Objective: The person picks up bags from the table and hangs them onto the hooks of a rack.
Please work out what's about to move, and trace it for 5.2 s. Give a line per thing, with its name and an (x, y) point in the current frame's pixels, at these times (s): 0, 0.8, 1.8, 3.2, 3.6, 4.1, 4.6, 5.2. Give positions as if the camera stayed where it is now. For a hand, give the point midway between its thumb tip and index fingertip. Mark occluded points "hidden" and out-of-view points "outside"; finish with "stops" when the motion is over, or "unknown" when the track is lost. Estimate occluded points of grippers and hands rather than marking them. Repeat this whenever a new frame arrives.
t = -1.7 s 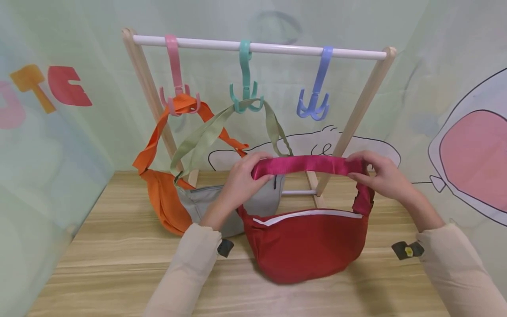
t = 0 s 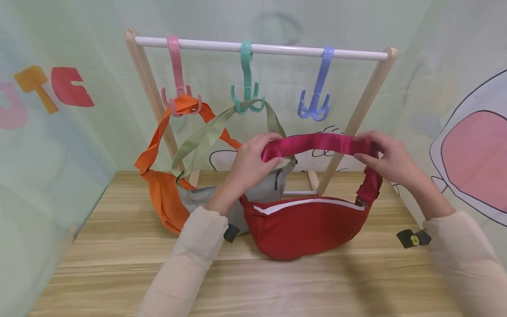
red crossbody bag with magenta strap: (305, 227) (302, 213) (302, 207) (303, 197) (302, 193) (301, 190) stops
left hand: (272, 148) (271, 138) (271, 132) (271, 113) (270, 109) (271, 104) (271, 100) (271, 99)
right hand: (344, 149) (348, 139) (348, 131) (353, 114) (352, 109) (351, 106) (348, 104) (349, 101)

